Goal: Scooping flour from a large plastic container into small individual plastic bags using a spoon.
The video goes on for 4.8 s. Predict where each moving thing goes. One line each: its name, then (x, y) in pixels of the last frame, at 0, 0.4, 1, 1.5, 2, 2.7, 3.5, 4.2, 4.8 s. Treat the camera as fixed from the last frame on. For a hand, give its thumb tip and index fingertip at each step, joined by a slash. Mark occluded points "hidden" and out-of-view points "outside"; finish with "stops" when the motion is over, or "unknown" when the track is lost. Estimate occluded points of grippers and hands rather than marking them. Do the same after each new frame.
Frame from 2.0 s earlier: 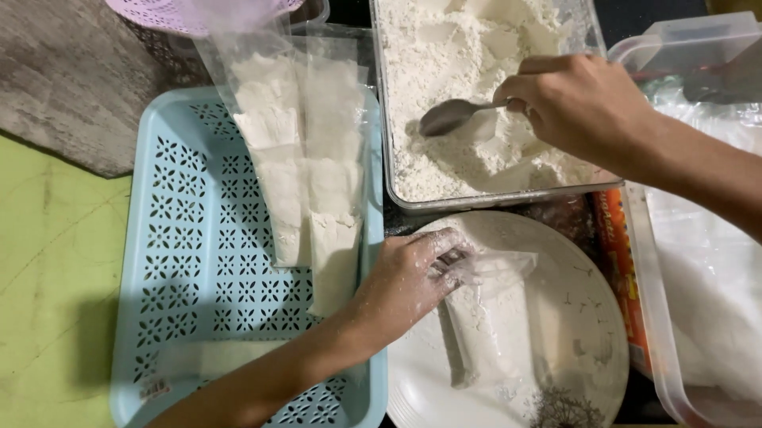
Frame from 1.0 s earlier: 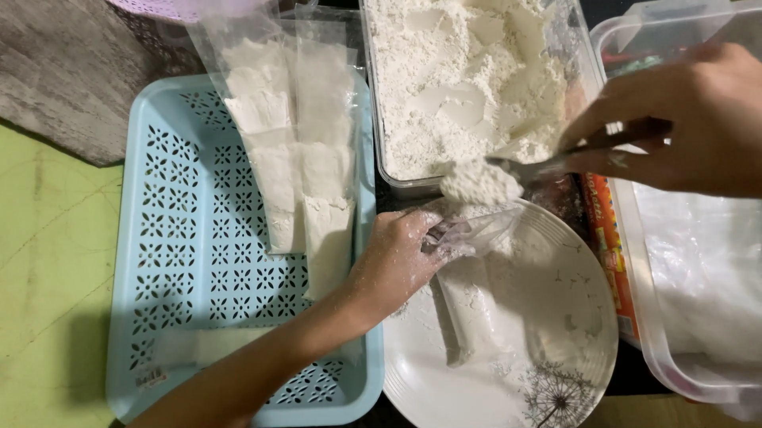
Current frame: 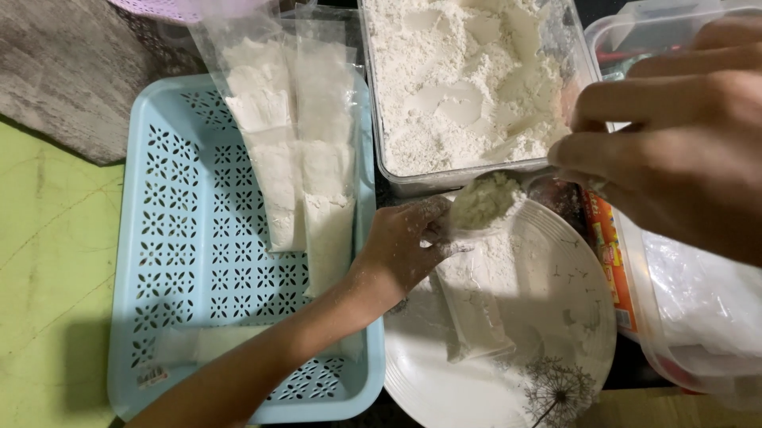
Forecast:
metal spoon: (530, 178) (508, 184) (512, 82) (458, 104) (477, 131) (532, 166) (565, 159) (512, 164) (510, 191)
left hand: (459, 244)/(467, 218) (435, 243)/(459, 203) (471, 248)/(470, 232) (465, 242)/(454, 233) (468, 242)/(448, 238) (471, 245)/(440, 243) (477, 248)/(479, 224) (452, 240)/(466, 207) (466, 239)/(462, 211)
right hand: (567, 173)/(565, 160) (558, 149)/(544, 158) (539, 78)/(547, 66) (514, 88)/(488, 99) (508, 130)/(491, 124) (573, 160)/(563, 142) (590, 147)/(584, 143) (569, 143)/(554, 137) (558, 181)/(540, 188)

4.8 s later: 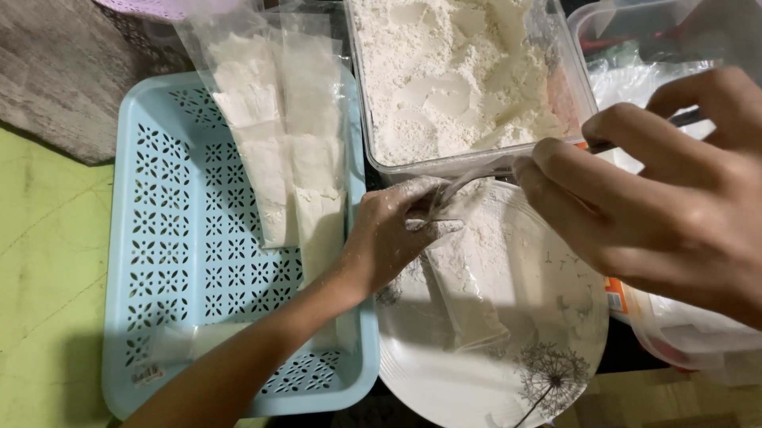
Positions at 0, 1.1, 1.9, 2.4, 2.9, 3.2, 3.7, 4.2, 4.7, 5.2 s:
metal spoon: (498, 171) (513, 205) (538, 214) (689, 151) (612, 149) (561, 134) (550, 126) (546, 132) (533, 140) (496, 193)
small plastic bag of flour: (464, 279) (474, 278) (471, 264) (490, 223) (486, 217) (485, 212) (348, 177) (277, 197) (275, 204) (279, 205)
left hand: (458, 225)/(453, 198) (451, 226)/(456, 197) (444, 226)/(468, 226) (449, 215)/(488, 210) (454, 222)/(478, 210) (466, 238)/(473, 207) (301, 143)/(308, 127) (266, 152)/(262, 155) (246, 144)/(245, 150) (359, 152)/(332, 148)
right hand: (545, 159)/(527, 166) (511, 220)/(517, 207) (509, 221)/(507, 208) (547, 200)/(554, 207) (526, 230)/(528, 200) (533, 196)/(515, 197) (529, 167)/(504, 192) (523, 173)/(499, 195) (518, 183)/(498, 203) (504, 219)/(498, 223)

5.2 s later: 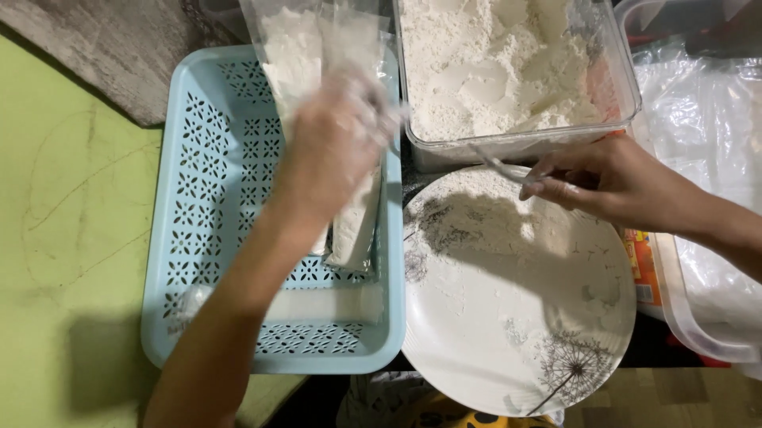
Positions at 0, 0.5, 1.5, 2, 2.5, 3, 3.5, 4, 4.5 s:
metal spoon: (524, 180) (521, 198) (568, 109) (605, 109) stops
empty clear plastic bag: hidden hidden hidden hidden hidden (720, 189) (741, 139) (495, 162) (477, 199)
left hand: (402, 117)/(377, 112) (466, 236)/(471, 236) (457, 250)/(484, 225) (474, 248)/(482, 226) (458, 255)/(482, 220) (460, 253)/(483, 223) (464, 255)/(483, 225) (486, 200)/(514, 236) (472, 165)/(488, 158)
right hand: (536, 195)/(528, 201) (545, 202)/(536, 189) (630, 120)/(605, 108) outside (712, 119)/outside (700, 144)/(753, 123) (738, 40)/(761, 59) (534, 252)/(523, 250) (521, 295)/(512, 270)

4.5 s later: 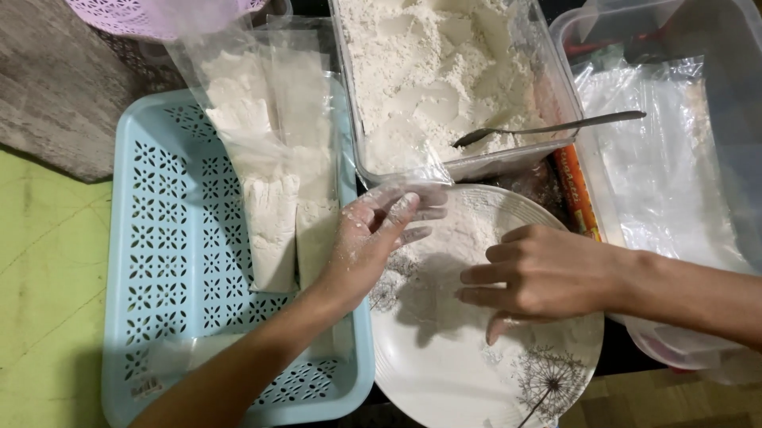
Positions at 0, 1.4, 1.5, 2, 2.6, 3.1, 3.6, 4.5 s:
metal spoon: (548, 128) (548, 128) (548, 128) (548, 128) (548, 128) (548, 128) (477, 64) (439, 44)
empty clear plastic bag: (429, 232) (433, 301) (432, 301) (436, 305) (441, 306) (438, 303) (437, 288) (437, 294)
left hand: (416, 202)/(434, 191) (462, 258)/(445, 255) (463, 257)/(440, 255) (457, 262)/(452, 259) (449, 263)/(467, 251) (452, 257)/(450, 250) (447, 244)/(451, 238) (431, 255)/(451, 241)
right hand: (482, 324)/(473, 297) (480, 245)/(480, 245) (475, 253)/(482, 244) (475, 254)/(459, 245) (482, 263)/(458, 249) (515, 167)/(499, 142) (532, 27)/(537, 49) (499, 25)/(478, 36)

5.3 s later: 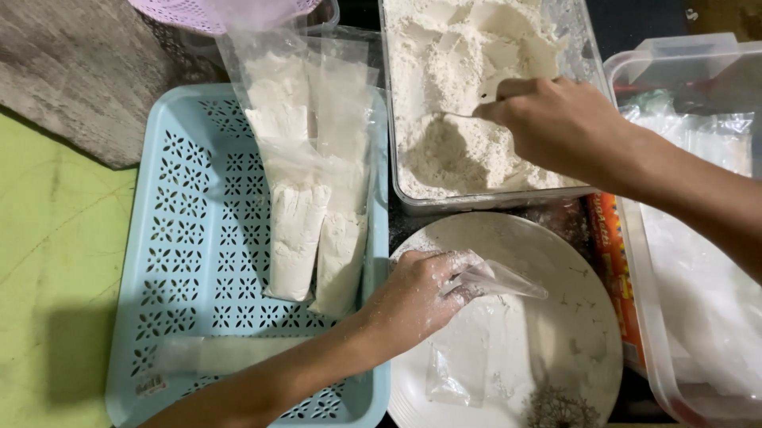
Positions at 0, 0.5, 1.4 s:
metal spoon: (467, 117) (489, 31) (548, 100)
right hand: (523, 108)/(486, 114) (540, 38)/(526, 49) (636, 81)/(582, 91)

